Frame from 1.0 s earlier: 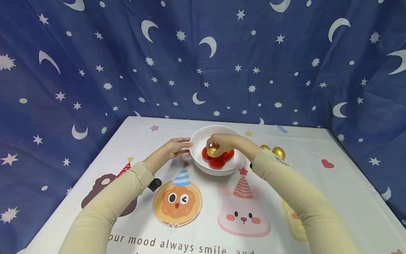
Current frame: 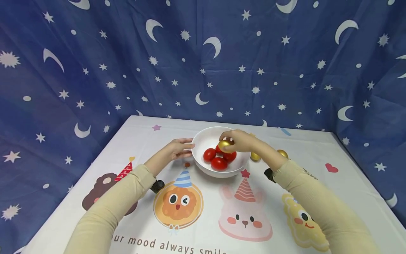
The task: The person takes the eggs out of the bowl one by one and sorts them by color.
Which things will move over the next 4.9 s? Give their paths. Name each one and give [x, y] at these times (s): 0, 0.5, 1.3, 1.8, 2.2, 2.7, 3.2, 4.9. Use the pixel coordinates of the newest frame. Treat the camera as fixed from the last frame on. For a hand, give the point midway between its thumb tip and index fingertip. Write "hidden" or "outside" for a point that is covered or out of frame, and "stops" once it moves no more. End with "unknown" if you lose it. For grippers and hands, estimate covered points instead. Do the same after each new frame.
gold egg: [225, 145] [235, 144] [253, 147] [272, 149] [287, 151] [298, 154] [298, 157] [296, 158]
right hand: [220, 146] [231, 145] [248, 147] [268, 146] [283, 148] [295, 150] [295, 154] [297, 149]

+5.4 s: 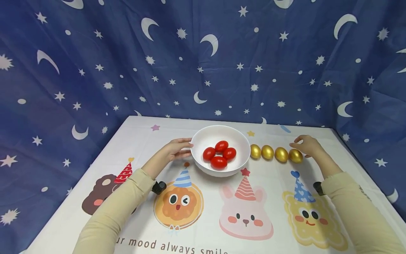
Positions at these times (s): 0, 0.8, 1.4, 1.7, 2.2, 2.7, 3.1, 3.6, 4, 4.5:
right hand: [293, 144] [264, 139] [241, 142] [227, 147] [218, 154] [215, 157] [214, 162] [213, 163] [214, 162] [217, 160]

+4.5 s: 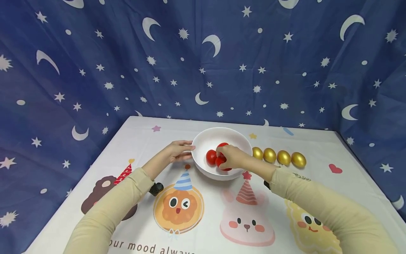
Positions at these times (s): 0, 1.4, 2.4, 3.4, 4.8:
red egg: [223, 163] [232, 152] [255, 162] [263, 168] [259, 171]
right hand: [218, 163] [227, 148] [251, 157] [260, 163] [257, 166]

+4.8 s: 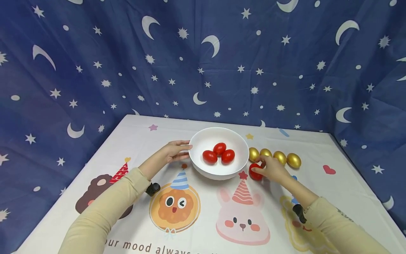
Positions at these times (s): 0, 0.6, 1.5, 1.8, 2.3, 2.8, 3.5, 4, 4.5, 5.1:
right hand: [253, 166] [255, 163] [249, 156] [246, 152] [240, 145] [231, 141] [218, 136] [211, 138] [205, 144] [203, 156]

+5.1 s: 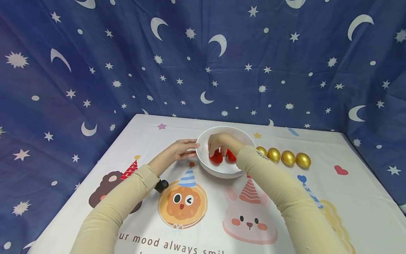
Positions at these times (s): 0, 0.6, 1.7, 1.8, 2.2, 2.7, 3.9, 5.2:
red egg: [216, 157] [218, 155] [230, 149] [231, 149] [239, 152] [249, 153] [279, 172] [279, 172]
right hand: [210, 154] [211, 155] [224, 151] [225, 149] [234, 148] [244, 150] [273, 168] [274, 169]

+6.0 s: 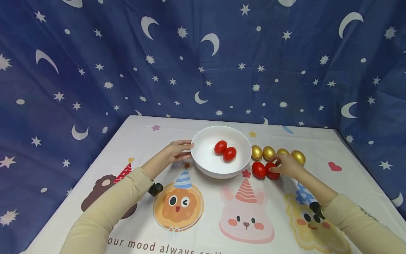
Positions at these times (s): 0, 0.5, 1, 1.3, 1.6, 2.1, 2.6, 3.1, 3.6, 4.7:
right hand: [269, 168] [270, 161] [259, 154] [251, 150] [243, 143] [232, 138] [220, 136] [217, 141] [216, 145] [214, 148]

